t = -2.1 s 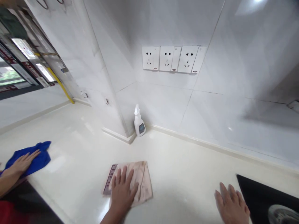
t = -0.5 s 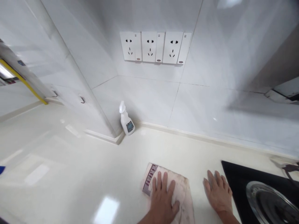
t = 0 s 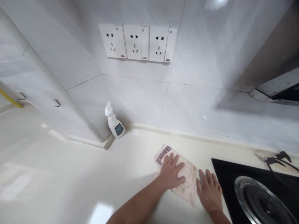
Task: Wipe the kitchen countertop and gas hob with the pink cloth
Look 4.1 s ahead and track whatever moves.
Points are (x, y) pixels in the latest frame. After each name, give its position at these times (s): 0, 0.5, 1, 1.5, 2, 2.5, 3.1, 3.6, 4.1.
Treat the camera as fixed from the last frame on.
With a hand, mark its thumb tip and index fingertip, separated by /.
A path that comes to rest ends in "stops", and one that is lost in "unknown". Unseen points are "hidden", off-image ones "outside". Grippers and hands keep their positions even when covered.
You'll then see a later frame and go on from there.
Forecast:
pink cloth with purple border: (178, 174) (158, 151) (139, 155) (119, 164) (120, 164) (122, 164) (152, 197) (91, 209) (138, 214)
left hand: (185, 180)/(183, 163) (163, 154)/(162, 144) (143, 156)/(142, 147) (124, 163)/(122, 154) (125, 163)/(122, 154) (127, 162)/(123, 154) (155, 201)/(153, 183) (100, 203)/(92, 193) (145, 213)/(138, 197)

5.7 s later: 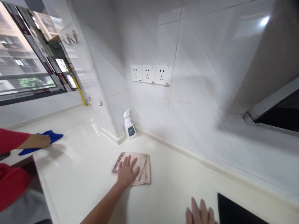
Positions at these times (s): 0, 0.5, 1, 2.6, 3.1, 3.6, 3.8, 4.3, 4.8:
pink cloth with purple border: (133, 168) (92, 199) hidden (199, 221) outside (246, 210) (243, 211) outside outside
left hand: (137, 168)/(136, 159) (100, 199)/(99, 186) unknown

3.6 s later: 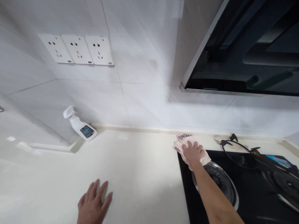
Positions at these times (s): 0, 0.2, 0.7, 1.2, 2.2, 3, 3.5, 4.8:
pink cloth with purple border: (192, 151) (190, 153) (186, 202) outside (191, 154) (192, 214) outside (170, 147)
right hand: (184, 145)/(189, 142) (183, 148)/(188, 144) (179, 206)/(178, 189) outside/(237, 214) (182, 148)/(190, 143) (182, 213)/(181, 195) (205, 222)/(206, 205) (163, 146)/(167, 140)

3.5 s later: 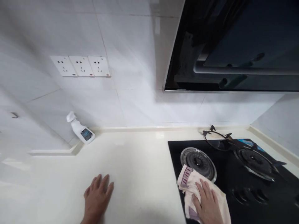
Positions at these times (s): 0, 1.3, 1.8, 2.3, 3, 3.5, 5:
pink cloth with purple border: (203, 197) (162, 142) (161, 183) (148, 168) (134, 152) (149, 188) (117, 169)
left hand: (109, 184)/(107, 176) (109, 189)/(107, 181) (108, 186)/(106, 178) (109, 186)/(107, 179) (107, 189)/(108, 180) stops
right hand: (194, 197)/(194, 184) (156, 142)/(159, 137) (154, 189)/(155, 176) unknown

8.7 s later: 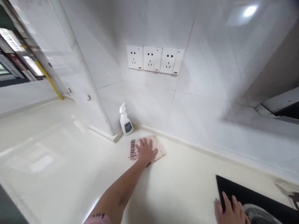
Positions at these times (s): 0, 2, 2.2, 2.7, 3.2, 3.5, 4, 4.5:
pink cloth with purple border: (147, 150) (89, 193) (131, 208) outside (76, 209) outside outside outside
left hand: (157, 150)/(151, 141) (102, 185)/(95, 176) (144, 209)/(136, 189) outside (90, 202)/(84, 190) (110, 219)/(103, 203) outside outside
right hand: (217, 201)/(223, 192) (219, 204)/(224, 192) (220, 203)/(225, 193) (221, 205)/(224, 192) (220, 202)/(226, 193) (220, 201)/(226, 194) (231, 219)/(222, 205) outside

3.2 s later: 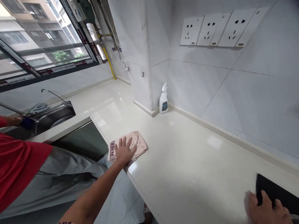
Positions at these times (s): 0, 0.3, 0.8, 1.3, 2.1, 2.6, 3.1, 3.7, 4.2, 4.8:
pink cloth with purple border: (128, 147) (139, 161) outside outside outside outside outside outside outside outside
left hand: (135, 147)/(131, 139) (147, 161)/(143, 150) outside outside (175, 174)/(171, 164) (177, 175)/(172, 163) stops
right hand: (251, 192)/(263, 189) (252, 190)/(262, 190) (263, 205)/(254, 194) outside outside outside outside outside outside outside

